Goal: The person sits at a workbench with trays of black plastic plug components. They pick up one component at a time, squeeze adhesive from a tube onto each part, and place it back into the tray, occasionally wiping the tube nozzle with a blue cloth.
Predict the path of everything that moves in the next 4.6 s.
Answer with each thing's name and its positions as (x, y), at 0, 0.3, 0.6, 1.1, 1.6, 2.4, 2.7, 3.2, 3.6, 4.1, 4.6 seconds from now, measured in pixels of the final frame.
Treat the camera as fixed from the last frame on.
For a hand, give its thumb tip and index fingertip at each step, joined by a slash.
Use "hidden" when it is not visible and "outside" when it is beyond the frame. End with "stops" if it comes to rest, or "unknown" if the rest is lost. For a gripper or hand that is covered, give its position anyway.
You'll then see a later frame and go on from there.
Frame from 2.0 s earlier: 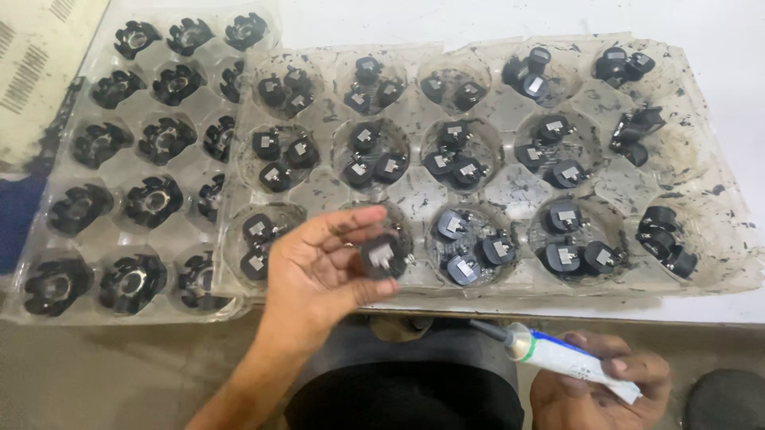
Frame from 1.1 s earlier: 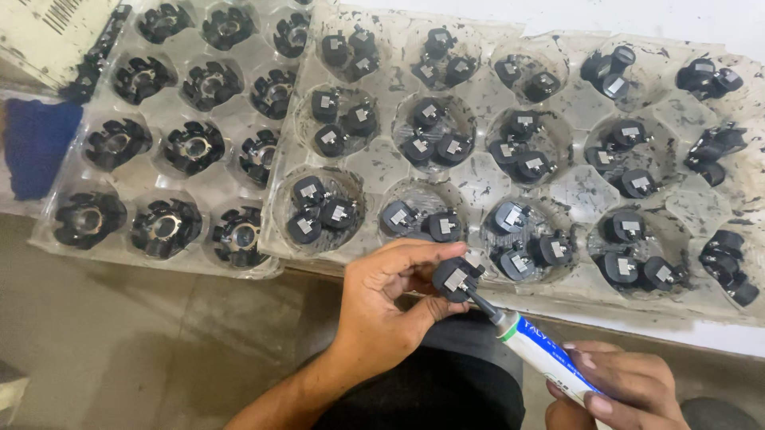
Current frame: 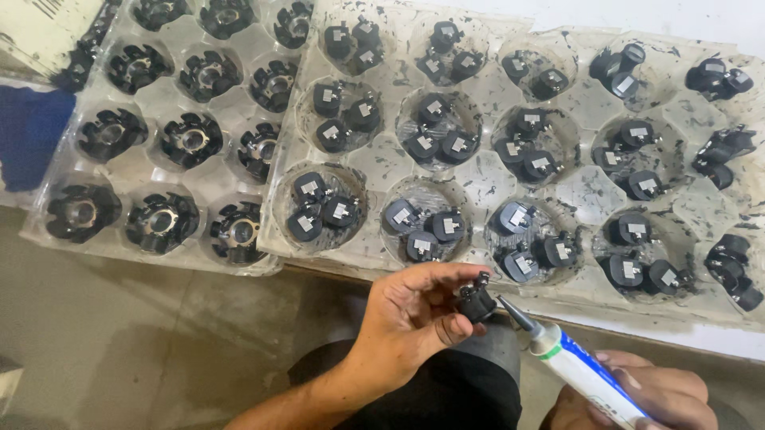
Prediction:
white and blue adhesive tube: (582, 371) (560, 360) (554, 358) (586, 367) (595, 382) (589, 371) (588, 363) (609, 365) (581, 368) (566, 376) (556, 372)
black plug component: (476, 301) (473, 302) (468, 299) (467, 290) (524, 19) (508, 52) (513, 51) (523, 50) (535, 48) stops
black plug component: (549, 84) (549, 84) (549, 84) (549, 84) (549, 84) (549, 84) (549, 84) (565, 61) (480, 304) (465, 285) (470, 289)
left hand: (468, 324)/(478, 272) (459, 323)/(470, 278) (455, 319)/(468, 277) (467, 303)/(474, 251) (504, 36)/(529, 13) (498, 42)/(522, 46) (512, 66)/(552, 50) (544, 81)/(575, 57) (481, 329)/(492, 258) (465, 305)/(470, 257) (470, 314)/(477, 256)
right hand: (625, 385)/(648, 374) (569, 366)/(621, 391) (570, 387)/(611, 390) (596, 387)/(652, 387) (620, 397)/(655, 395) (596, 378)/(653, 393) (602, 372)/(638, 402) (625, 378)/(671, 399) (589, 377)/(640, 390) (560, 405)/(616, 401) (597, 420)/(607, 402)

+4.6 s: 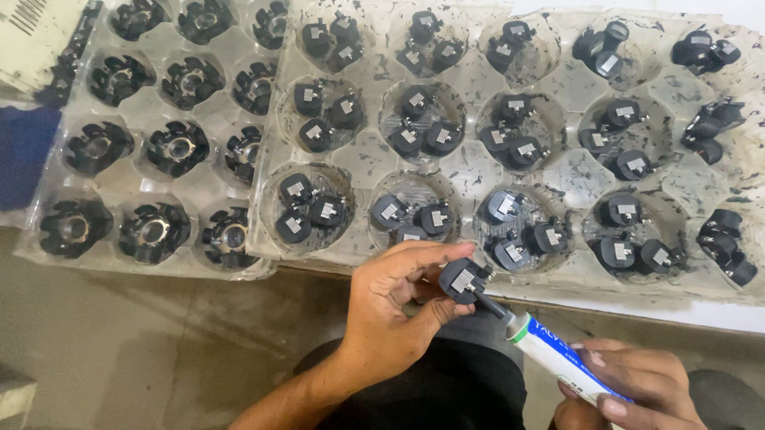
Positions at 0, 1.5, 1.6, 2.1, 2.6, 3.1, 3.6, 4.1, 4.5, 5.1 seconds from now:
white and blue adhesive tube: (556, 357) (564, 360) (563, 362) (622, 365) (594, 360) (595, 371) (635, 390) (603, 374) (577, 370) (575, 367)
black plug component: (463, 281) (468, 301) (467, 303) (502, 80) (503, 66) (510, 66) (518, 64) (529, 63) stops
black plug component: (614, 35) (614, 35) (614, 35) (614, 35) (614, 35) (640, 35) (666, 36) (510, 282) (499, 279) (495, 278)
left hand: (465, 305)/(468, 248) (454, 318)/(481, 279) (453, 318)/(481, 281) (499, 116)/(506, 62) (491, 77)/(505, 48) (592, 22)/(597, 11) (633, 55)/(645, 27) (507, 302)/(517, 252) (482, 290)/(498, 253) (491, 302)/(497, 250)
right hand: (599, 402)/(607, 384) (561, 367)/(625, 387) (567, 367)/(640, 387) (630, 385)/(684, 385) (609, 388)/(653, 382) (614, 386)/(662, 409) (638, 400)/(681, 412) (636, 393)/(643, 384) (590, 375)/(639, 395) (627, 422)/(613, 369)

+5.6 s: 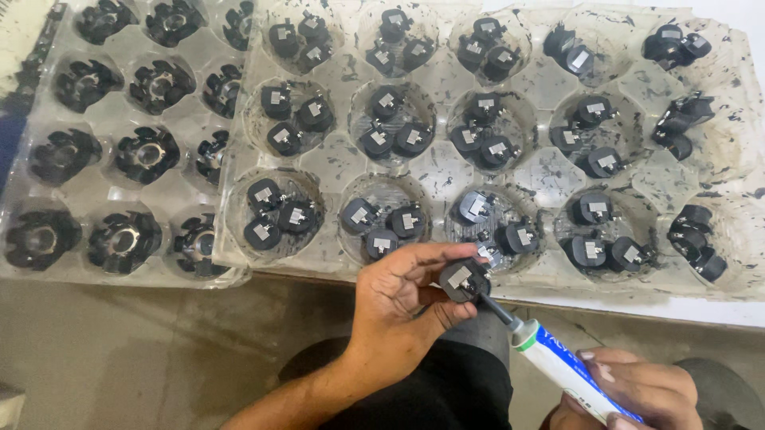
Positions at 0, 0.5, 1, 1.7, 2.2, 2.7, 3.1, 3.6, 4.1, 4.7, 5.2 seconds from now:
white and blue adhesive tube: (561, 367) (567, 365) (561, 363) (621, 371) (598, 369) (588, 365) (599, 363) (578, 352) (534, 363) (527, 368) (534, 371)
black plug component: (464, 279) (481, 308) (465, 307) (593, 47) (606, 52) stops
black plug component: (558, 43) (558, 43) (558, 43) hidden hidden hidden hidden (443, 201) (421, 297) stops
left hand: (472, 309)/(469, 252) (470, 326)/(483, 280) (450, 316)/(472, 282) (552, 67)/(562, 27) (560, 63)/(563, 35) (517, 42)/(533, 32) (537, 41)/(554, 7) (440, 228)/(405, 192) (427, 316)/(416, 268) (429, 319)/(425, 265) (435, 322)/(426, 265)
right hand: (604, 385)/(612, 372) (630, 403)/(613, 371) (592, 410)/(617, 396) (629, 404)/(679, 397) (609, 382)/(655, 402) (605, 383)/(641, 400) (612, 381)/(651, 394) (584, 363)/(620, 375) (537, 379)/(592, 381) (564, 411)/(572, 397) (586, 412)/(579, 382)

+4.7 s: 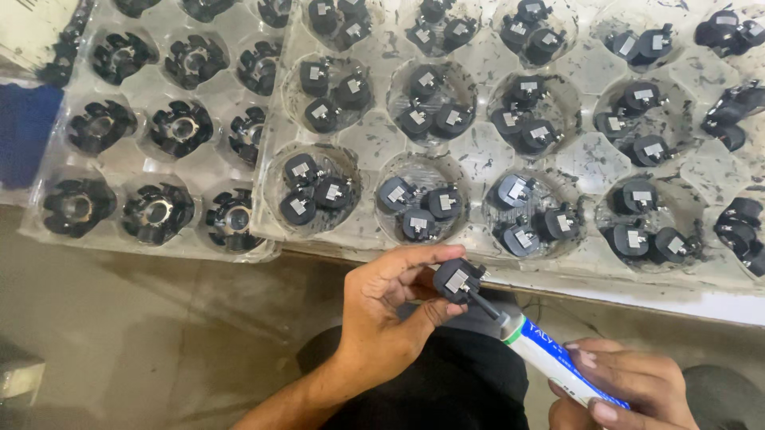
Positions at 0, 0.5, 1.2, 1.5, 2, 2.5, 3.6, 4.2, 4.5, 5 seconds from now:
white and blue adhesive tube: (551, 358) (555, 363) (564, 360) (562, 358) (612, 372) (622, 379) (608, 363) (597, 361) (570, 357) (562, 353)
black plug component: (457, 279) (457, 279) (471, 301) (465, 299) (479, 313) outside hidden (623, 12) stops
black plug component: (623, 44) (623, 44) (623, 44) (623, 44) (623, 44) (623, 44) hidden (473, 248) (479, 270) (480, 273)
left hand: (456, 303)/(456, 249) (462, 306)/(456, 250) (462, 322)/(475, 278) (454, 316)/(471, 278) (476, 327)/(483, 274) (576, 14)/outside (603, 51)/(594, 18) (511, 259)/(501, 219) (490, 292)/(482, 234) (475, 291)/(484, 243)
right hand: (588, 403)/(598, 389) (608, 406)/(603, 376) (569, 378)/(614, 385) (554, 379)/(617, 386) (636, 404)/(670, 383) (642, 395)/(685, 406) (623, 375)/(667, 394) (614, 385)/(644, 378) (575, 369)/(640, 389) (569, 384)/(623, 382)

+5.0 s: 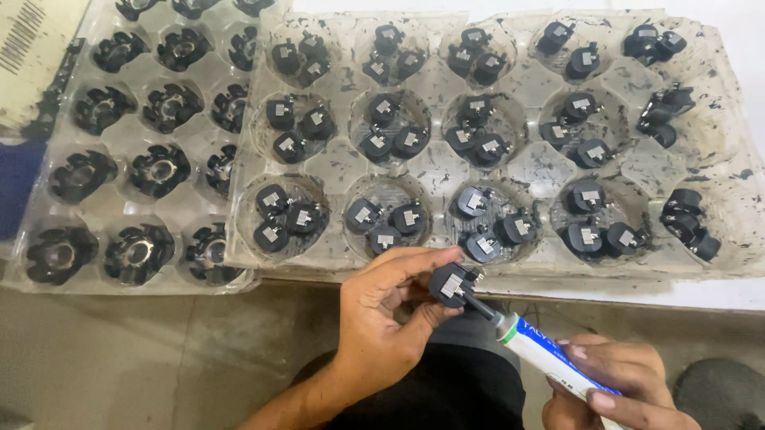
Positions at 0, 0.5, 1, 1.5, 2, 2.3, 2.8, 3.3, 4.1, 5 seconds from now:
white and blue adhesive tube: (547, 357) (554, 359) (577, 364) (558, 361) (615, 369) (617, 369) (612, 374) (605, 374) (662, 385) (572, 369)
black plug component: (452, 284) (452, 283) (463, 301) (463, 306) (485, 269) (539, 64) hidden hidden (549, 58) (549, 58)
black plug component: (674, 100) (674, 100) (674, 100) (674, 100) (674, 100) (674, 100) (674, 100) (674, 100) (606, 162) (472, 285)
left hand: (452, 303)/(454, 255) (457, 308)/(456, 253) (468, 326)/(466, 272) (456, 327)/(474, 287) (482, 292)/(486, 237) (540, 87)/(533, 51) (534, 59)/(505, 26) (580, 56)/(554, 21) (601, 198)/(605, 147) (472, 301)/(475, 255)
right hand: (558, 389)/(606, 380) (574, 405)/(600, 385) (590, 389)/(627, 382) (556, 373)/(616, 388) (609, 377)/(662, 376) (630, 390)/(685, 392) (607, 385)/(663, 392) (607, 397)/(659, 401) (648, 399)/(682, 410) (574, 385)/(624, 390)

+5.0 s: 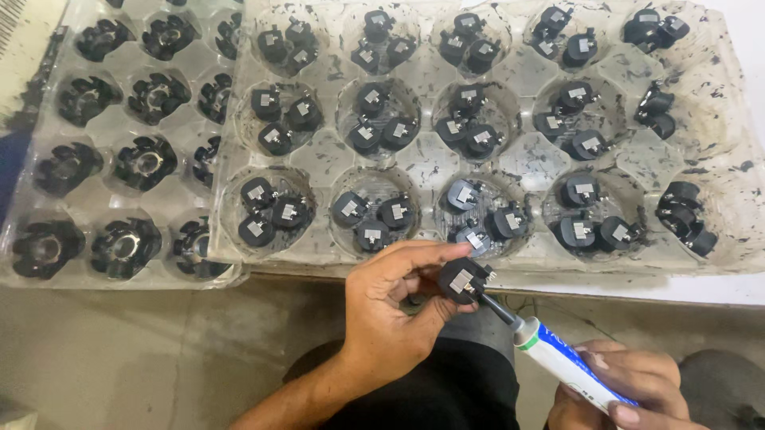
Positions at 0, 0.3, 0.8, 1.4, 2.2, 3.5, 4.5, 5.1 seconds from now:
white and blue adhesive tube: (564, 363) (559, 362) (562, 366) (583, 375) (567, 367) (645, 395) (588, 378) (567, 364)
black plug component: (463, 279) (462, 280) (459, 279) (472, 302) (467, 306) (704, 140) stops
black plug component: (655, 105) (655, 105) (655, 105) (655, 105) (655, 105) hidden (509, 274) (466, 279)
left hand: (463, 296)/(465, 250) (462, 301)/(467, 251) (464, 305)/(464, 248) (475, 326)/(477, 271) (455, 320)/(471, 282) (629, 125)/(655, 93) (520, 312)/(531, 238) (469, 301)/(473, 249)
right hand: (566, 380)/(616, 385) (588, 402)/(603, 386) (604, 408)/(599, 376) (631, 400)/(626, 374) (604, 402)/(613, 389) (651, 397)/(685, 425) (606, 417)/(643, 402) (576, 393)/(617, 391)

